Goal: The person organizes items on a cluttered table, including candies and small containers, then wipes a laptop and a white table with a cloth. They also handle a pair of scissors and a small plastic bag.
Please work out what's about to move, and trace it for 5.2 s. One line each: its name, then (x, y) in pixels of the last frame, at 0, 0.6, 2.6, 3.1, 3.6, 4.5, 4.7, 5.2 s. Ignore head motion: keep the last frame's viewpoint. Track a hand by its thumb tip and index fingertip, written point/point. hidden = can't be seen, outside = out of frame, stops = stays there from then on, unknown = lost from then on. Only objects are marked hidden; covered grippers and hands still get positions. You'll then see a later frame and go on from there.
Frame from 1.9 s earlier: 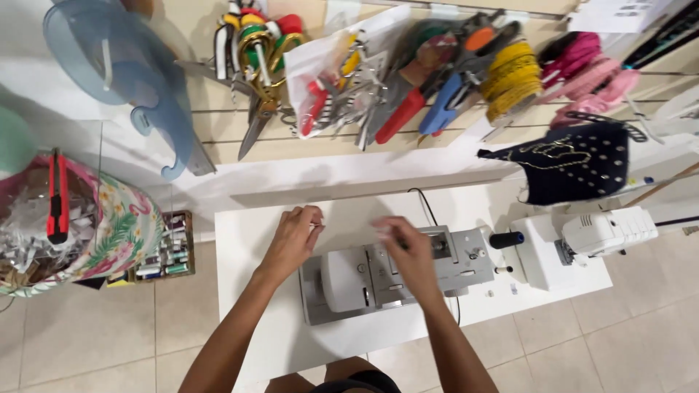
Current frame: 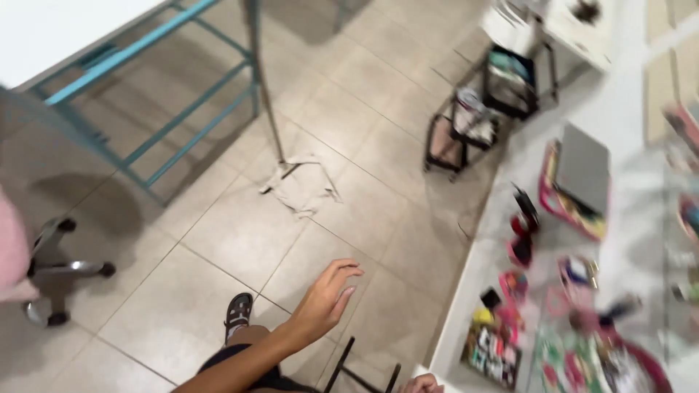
pink heart-shaped dish of pins: hidden hidden outside outside outside (319, 168) (399, 209) (551, 293)
left hand: (351, 288)/(362, 275) (98, 91)/(88, 83) outside outside unknown
right hand: (391, 343)/(387, 351) (301, 188)/(298, 185) unknown

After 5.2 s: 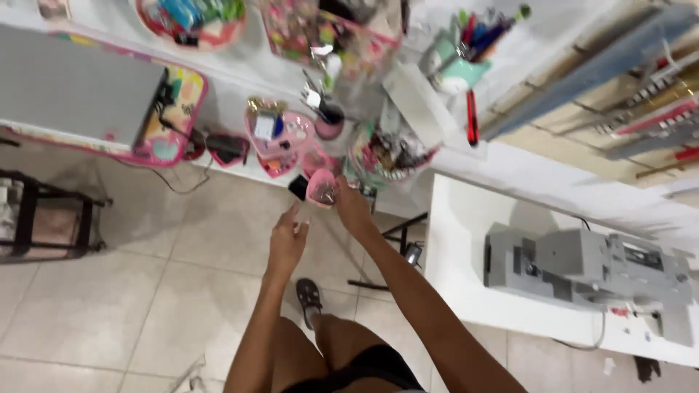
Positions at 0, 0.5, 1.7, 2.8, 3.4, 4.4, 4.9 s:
pink heart-shaped dish of pins: (322, 189) (314, 161) (311, 158) hidden hidden hidden hidden
left hand: (305, 223)/(297, 208) (290, 190)/(282, 182) (319, 179)/(312, 157) outside outside unknown
right hand: (339, 198)/(337, 185) (331, 170)/(326, 153) (343, 176)/(337, 158) outside outside outside outside

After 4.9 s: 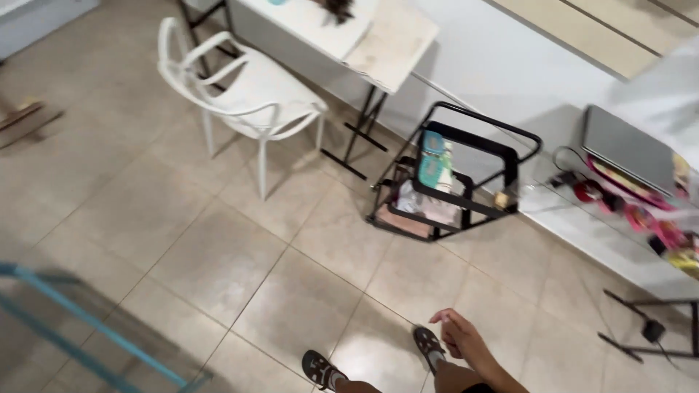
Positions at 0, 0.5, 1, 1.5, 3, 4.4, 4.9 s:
stained pale pink cloth: (348, 375) (557, 260) (672, 197) (630, 130) (698, 170) (628, 156) (628, 137)
right hand: (443, 317)/(432, 326) (543, 322)/(533, 326) (690, 356)/(672, 354) (659, 267)/(646, 266) outside (608, 165)/(609, 159) (609, 146)/(609, 139)

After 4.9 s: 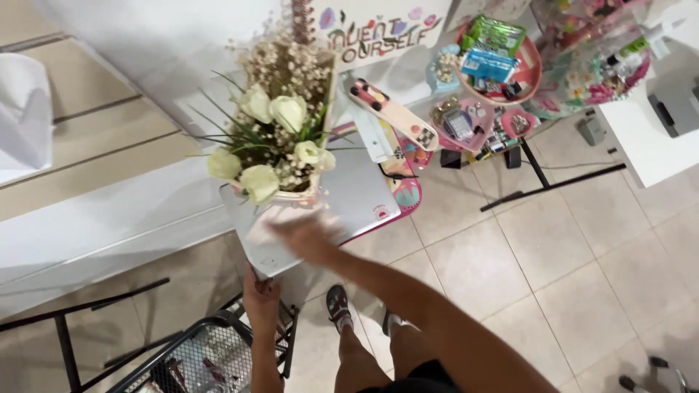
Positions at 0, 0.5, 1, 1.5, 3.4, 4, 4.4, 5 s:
stained pale pink cloth: (288, 221) (376, 278) (337, 260) (337, 259) (331, 213) (279, 207) (283, 199) (304, 196)
silver laptop: (317, 207) (317, 207) (333, 208) (334, 191) (322, 191) stops
left hand: (278, 279)/(247, 259) (308, 254)/(313, 224) (304, 222)/(311, 206) (302, 186)/(300, 164) (239, 247)/(252, 227) (233, 244)/(252, 229) stops
right hand: (289, 224)/(280, 220) (381, 255)/(374, 259) (348, 225)/(349, 232) (346, 225)/(346, 231) (342, 227)/(313, 212) (260, 203)/(238, 191) (268, 217)/(254, 201) (285, 213)/(270, 195)

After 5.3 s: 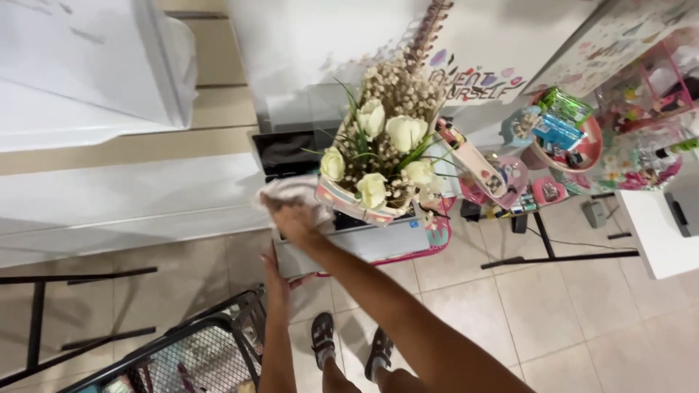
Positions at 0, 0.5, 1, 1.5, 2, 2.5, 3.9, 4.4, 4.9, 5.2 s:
stained pale pink cloth: (293, 200) (309, 193) (325, 185) (303, 231) (420, 236) (441, 239) (429, 190) (509, 237) (506, 217) (487, 232)
left hand: (259, 250)/(271, 236) (266, 249)/(278, 234) (267, 246)/(278, 236) (242, 263)/(272, 245) (251, 256)/(278, 234) (286, 236)/(275, 224) unknown
right hand: (284, 204)/(285, 224) (366, 187)/(351, 178) (323, 185)/(305, 167) (287, 248)/(268, 239) (404, 239)/(402, 237) (426, 244)/(430, 225) (419, 172)/(420, 171) (508, 226)/(516, 212) (505, 215)/(516, 190) (484, 223)/(497, 207)

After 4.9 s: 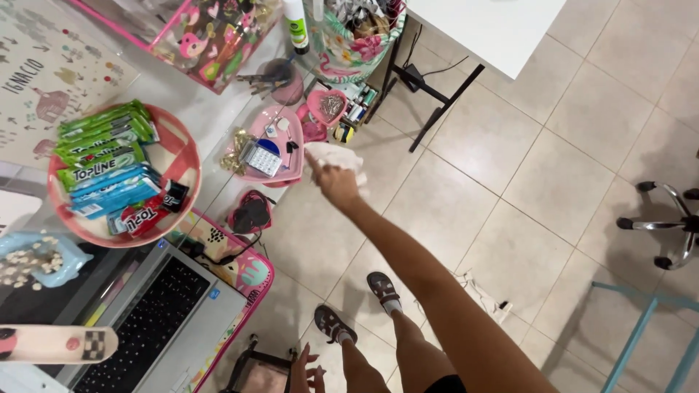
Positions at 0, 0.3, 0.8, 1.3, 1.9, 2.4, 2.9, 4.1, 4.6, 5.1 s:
stained pale pink cloth: (336, 166) (330, 199) (384, 278) (449, 317) outside outside outside outside stops
left hand: (318, 366)/(305, 345) (304, 367)/(289, 351) (352, 335)/(337, 306) (468, 337)/(458, 319) outside outside outside outside outside outside
right hand: (328, 173)/(310, 146) (313, 202)/(306, 182) (395, 272)/(383, 272) (524, 370)/(515, 365) outside outside outside outside outside outside

